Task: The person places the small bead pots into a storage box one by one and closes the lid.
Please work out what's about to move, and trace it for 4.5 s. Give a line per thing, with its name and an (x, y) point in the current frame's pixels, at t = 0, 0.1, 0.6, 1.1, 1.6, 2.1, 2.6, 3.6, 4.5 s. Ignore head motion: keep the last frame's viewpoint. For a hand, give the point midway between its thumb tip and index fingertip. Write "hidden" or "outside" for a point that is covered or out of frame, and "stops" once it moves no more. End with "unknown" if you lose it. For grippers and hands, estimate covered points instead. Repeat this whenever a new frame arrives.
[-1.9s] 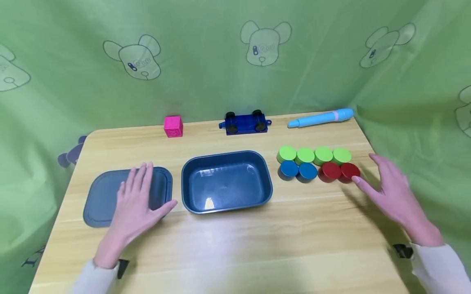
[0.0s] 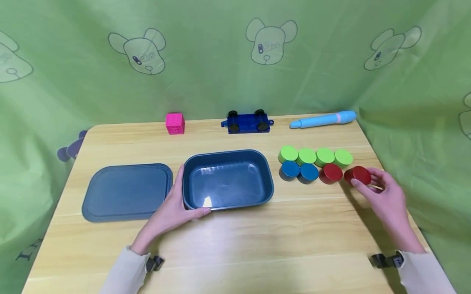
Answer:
red bead pot: (358, 176) (356, 175) (337, 169) (308, 162) (276, 156) (244, 160) (218, 164) (198, 171) (200, 172)
right hand: (368, 175) (367, 175) (349, 168) (319, 161) (289, 153) (256, 159) (229, 164) (213, 170) (229, 166)

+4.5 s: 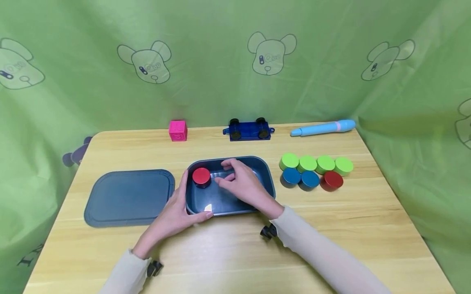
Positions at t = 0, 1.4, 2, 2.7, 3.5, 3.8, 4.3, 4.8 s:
red bead pot: (332, 180) (332, 180) (332, 180) (333, 180) (336, 180) (335, 178) (322, 173) (302, 168)
right hand: (230, 171) (313, 151) (341, 170) (343, 179) (346, 179) (344, 177) (331, 173) (311, 168)

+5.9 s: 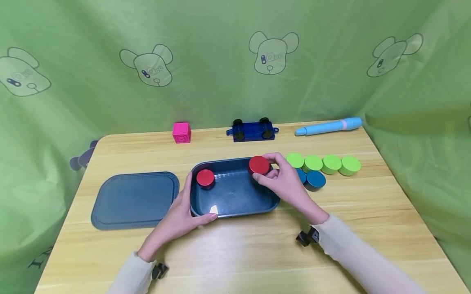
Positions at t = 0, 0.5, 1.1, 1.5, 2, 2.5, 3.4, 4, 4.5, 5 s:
red bead pot: (258, 167) (238, 172) (229, 176) (228, 177) stops
right hand: (270, 166) (249, 172) (241, 176) (240, 176) (240, 175) (248, 170) (284, 163) (312, 167) (327, 174) (325, 177)

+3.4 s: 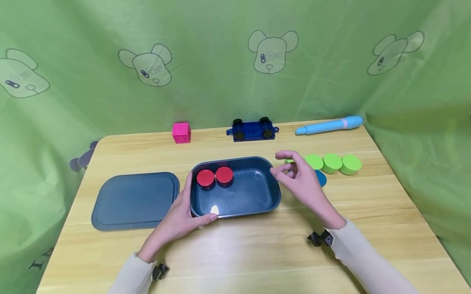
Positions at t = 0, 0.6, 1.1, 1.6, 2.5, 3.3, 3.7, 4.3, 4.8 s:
blue bead pot: (321, 178) (321, 178) (321, 178) (316, 179) (320, 181) (306, 171) (287, 168) (264, 167) (250, 170)
right hand: (284, 162) (312, 166) (327, 173) (326, 177) (330, 179) (317, 169) (298, 166) (276, 165) (262, 169)

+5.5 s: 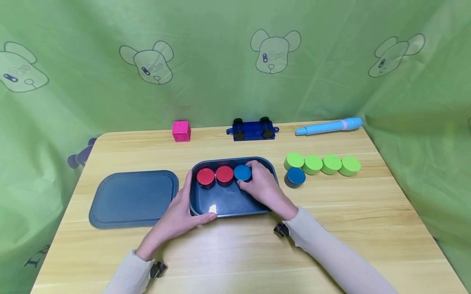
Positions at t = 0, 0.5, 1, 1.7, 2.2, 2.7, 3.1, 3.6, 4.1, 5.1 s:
blue bead pot: (295, 177) (295, 177) (295, 177) (295, 177) (295, 177) (296, 177) (296, 177) (295, 178) (289, 169) (259, 178)
right hand: (254, 172) (253, 172) (257, 170) (277, 165) (301, 169) (306, 176) (305, 177) (304, 177) (299, 169) (269, 177)

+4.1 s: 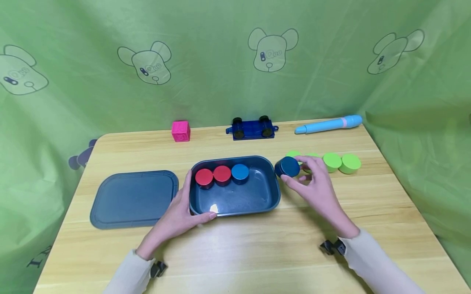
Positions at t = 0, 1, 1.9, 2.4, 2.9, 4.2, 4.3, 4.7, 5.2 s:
blue bead pot: (288, 167) (258, 177) (259, 177) (257, 173) stops
right hand: (298, 168) (269, 176) (273, 180) (271, 175) (273, 171) (337, 167) (343, 165) (361, 162) (363, 162)

